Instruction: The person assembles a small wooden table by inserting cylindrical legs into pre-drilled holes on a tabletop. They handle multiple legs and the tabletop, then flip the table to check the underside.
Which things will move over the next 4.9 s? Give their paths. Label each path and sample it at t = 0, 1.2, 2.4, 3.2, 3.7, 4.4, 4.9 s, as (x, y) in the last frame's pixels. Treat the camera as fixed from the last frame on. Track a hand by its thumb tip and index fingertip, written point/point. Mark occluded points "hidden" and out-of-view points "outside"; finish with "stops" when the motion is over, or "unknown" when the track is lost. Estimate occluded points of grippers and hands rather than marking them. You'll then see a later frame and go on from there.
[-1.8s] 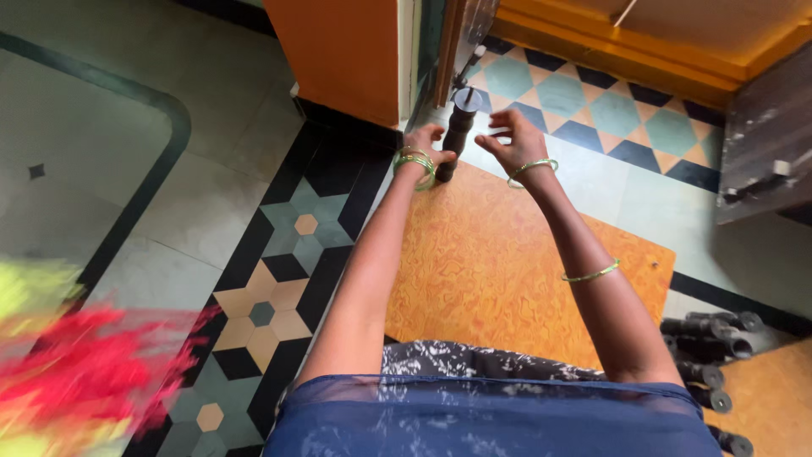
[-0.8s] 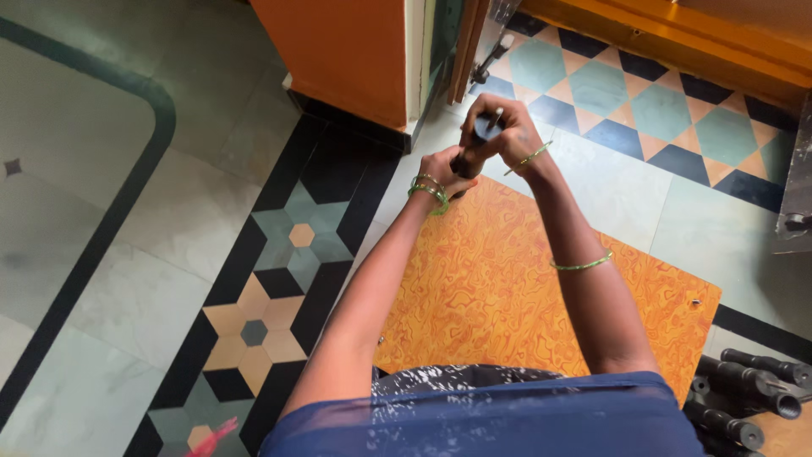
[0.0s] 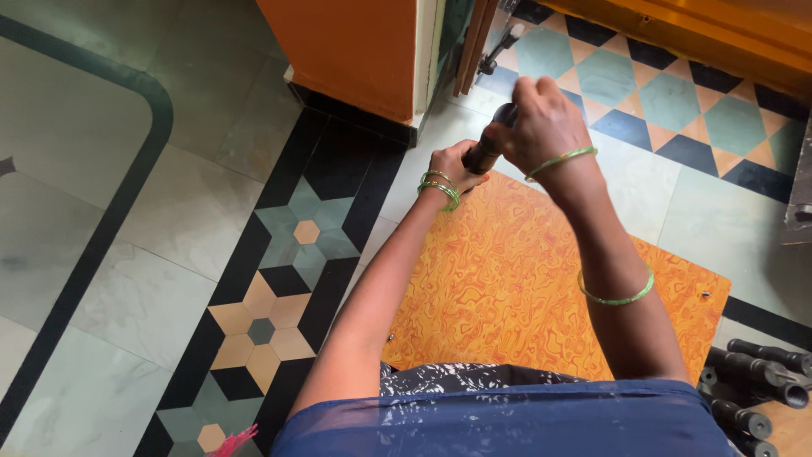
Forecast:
black leg with threaded bolt: (492, 137) (494, 144) outside (757, 284) (765, 300) (784, 341) (784, 341)
short black leg end piece: hidden hidden (484, 120) (484, 120) (484, 120) (489, 153) (488, 153)
hollow black leg tube: (476, 160) (477, 161) (474, 140) (474, 140) (474, 140) (476, 175) (475, 175)
left hand: (488, 179)/(479, 150) (491, 176)/(481, 150) (610, 222)/(614, 172) (562, 277)/(595, 238) (537, 190)/(525, 185) (481, 175)/(467, 155) (478, 175)/(469, 159)
right hand: (494, 135)/(514, 102) (491, 147)/(490, 124) outside (753, 276)/(762, 266) (654, 193)/(669, 177) (479, 156)/(497, 141) (478, 159)/(496, 141)

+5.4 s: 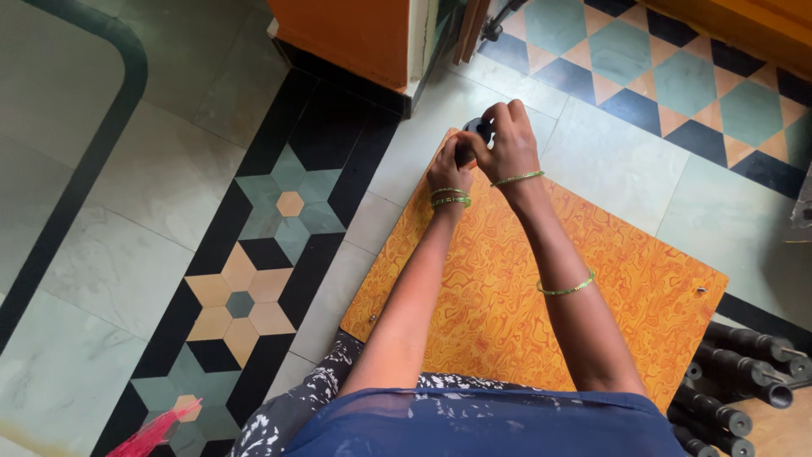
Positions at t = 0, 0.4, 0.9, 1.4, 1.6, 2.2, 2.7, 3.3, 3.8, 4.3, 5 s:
short black leg end piece: (477, 131) (481, 134) (476, 140) (480, 134) (481, 135) (483, 133) (483, 127) (480, 126) (572, 112) outside outside
hollow black leg tube: (464, 152) (467, 155) (465, 158) (468, 155) (468, 157) (471, 155) (470, 153) (467, 154) (476, 137) (481, 131) (481, 131)
left hand: (465, 160)/(456, 136) (479, 162)/(461, 137) (475, 160)/(463, 139) (483, 162)/(465, 138) (482, 163)/(465, 138) (485, 167)/(466, 141) (485, 165)/(466, 140) (483, 164)/(465, 138) (485, 150)/(464, 120) (549, 219)/(543, 171) (588, 286)/(613, 216)
right hand: (468, 135)/(492, 117) (476, 148)/(476, 118) (480, 148)/(472, 130) (483, 148)/(477, 121) (482, 145)/(484, 119) (487, 150)/(476, 122) (485, 139)/(491, 116) (475, 149)/(474, 109) (571, 114)/(577, 86) outside/(809, 190) outside

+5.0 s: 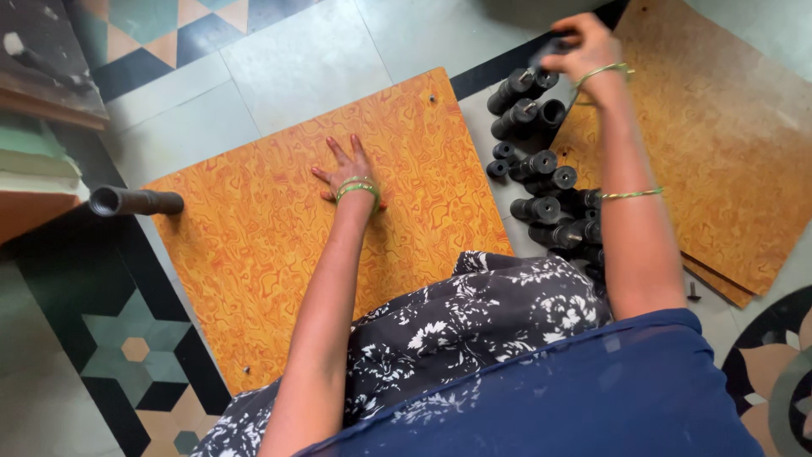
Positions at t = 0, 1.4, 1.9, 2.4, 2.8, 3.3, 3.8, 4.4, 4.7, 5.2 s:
hollow black leg tube: (136, 202) (136, 202) (136, 202) (154, 216) (150, 213) (157, 210) (163, 213) (176, 207) (177, 206) (169, 199)
left hand: (387, 206)/(351, 135) (311, 215)/(296, 194) (233, 250)/(194, 231) (239, 235)/(211, 223) (242, 243)/(210, 225) (242, 240)/(211, 225) (238, 240)/(211, 224) (243, 239)/(219, 223) stops
right hand: (545, 64)/(558, 27) (308, 152)/(298, 116) (170, 231)/(156, 189) (149, 219)/(141, 196) (148, 221)/(135, 194) (137, 218)/(151, 185) (179, 210)/(132, 212) (164, 207)/(144, 195) (158, 206)/(139, 193) (152, 214)/(130, 181)

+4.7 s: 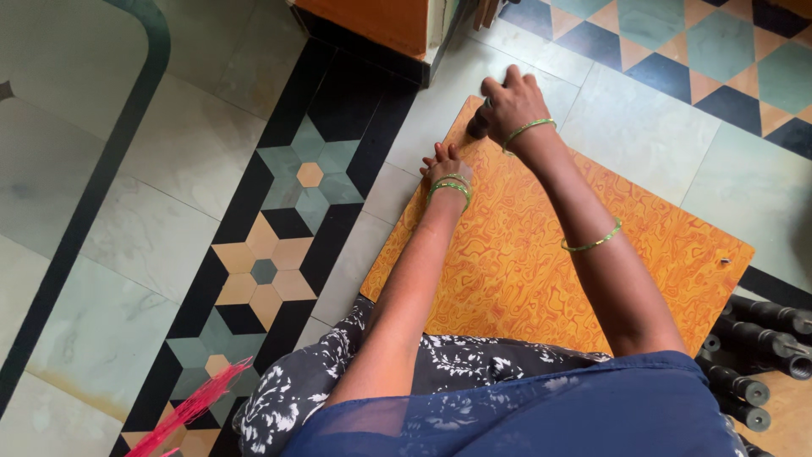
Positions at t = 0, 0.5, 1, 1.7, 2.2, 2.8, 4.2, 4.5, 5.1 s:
hollow black leg tube: (481, 119) (483, 110) (480, 117) (492, 104) (485, 95) (485, 96) (486, 99) (481, 105) (493, 98)
left hand: (460, 178)/(453, 147) (462, 174)/(454, 146) (462, 171)/(451, 143) (462, 169)/(449, 141) (465, 180)/(449, 133) (484, 119)/(483, 79) (490, 129)/(483, 71) (491, 132)/(477, 80) (483, 123)/(484, 88)
right hand: (484, 110)/(486, 89) (478, 113)/(497, 78) (490, 119)/(476, 99) (476, 135)/(507, 62) (487, 195)/(522, 128) stops

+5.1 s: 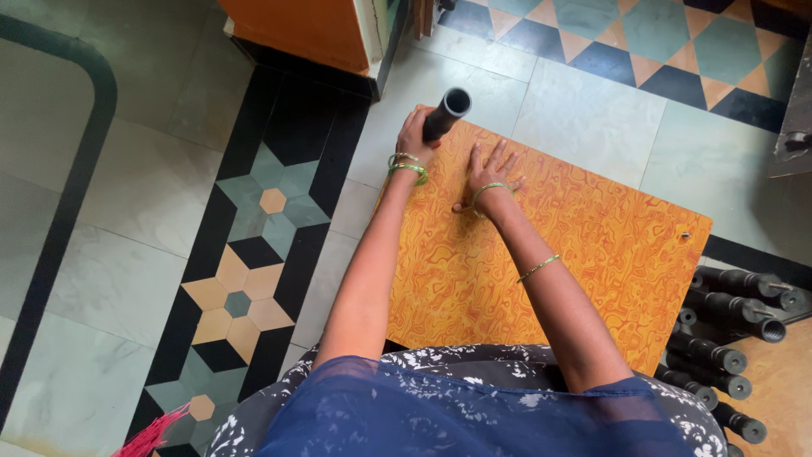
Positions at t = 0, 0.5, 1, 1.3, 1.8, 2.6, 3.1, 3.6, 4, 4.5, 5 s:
hollow black leg tube: (445, 116) (405, 102) (495, 155) (631, 237) outside outside outside outside stops
left hand: (439, 140)/(435, 106) (437, 120)/(404, 96) (520, 184)/(507, 144) (638, 246)/(624, 188) (683, 312)/(688, 272) (610, 319)/(625, 249) (611, 316)/(628, 245) (562, 297)/(578, 250) (486, 283)/(482, 244) (571, 298)/(567, 255) (543, 310)/(551, 268)
right hand: (450, 212)/(478, 143) (447, 212)/(475, 143) (542, 176)/(527, 163) (651, 261)/(648, 227) outside (809, 308)/outside (806, 308)/outside (713, 264)/(738, 259) (645, 291)/(653, 287) (654, 302)/(662, 299) (633, 316)/(653, 314)

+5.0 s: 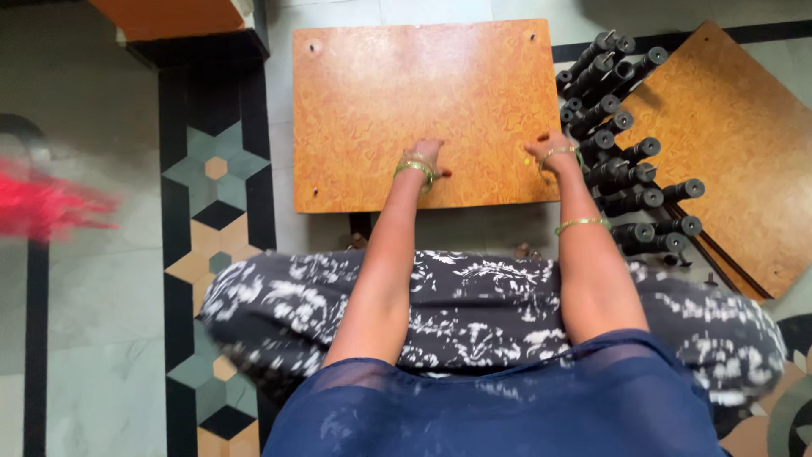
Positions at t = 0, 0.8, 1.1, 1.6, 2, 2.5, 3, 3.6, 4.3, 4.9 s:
orange wooden tabletop: (425, 117) (413, 116) (417, 116) (405, 92) (403, 76) (409, 42) (402, 42) (392, 44) (409, 29) (397, 37)
left hand: (450, 177)/(443, 142) (468, 188)/(486, 172) (454, 198)/(484, 165) (439, 137)/(462, 125) (420, 97)/(425, 79) (390, 40)/(401, 26) (387, 29)/(399, 17) (376, 31)/(383, 14) (369, 36)/outside (366, 14)/(358, 4)
right hand: (520, 144)/(538, 137) (544, 152)/(547, 166) (564, 146)/(571, 155) (576, 106)/(576, 97) (597, 76)/(588, 81) (628, 4)/(613, 20) outside/(621, 8) outside/(614, 1) (624, 6)/(627, 6) (625, 15)/outside

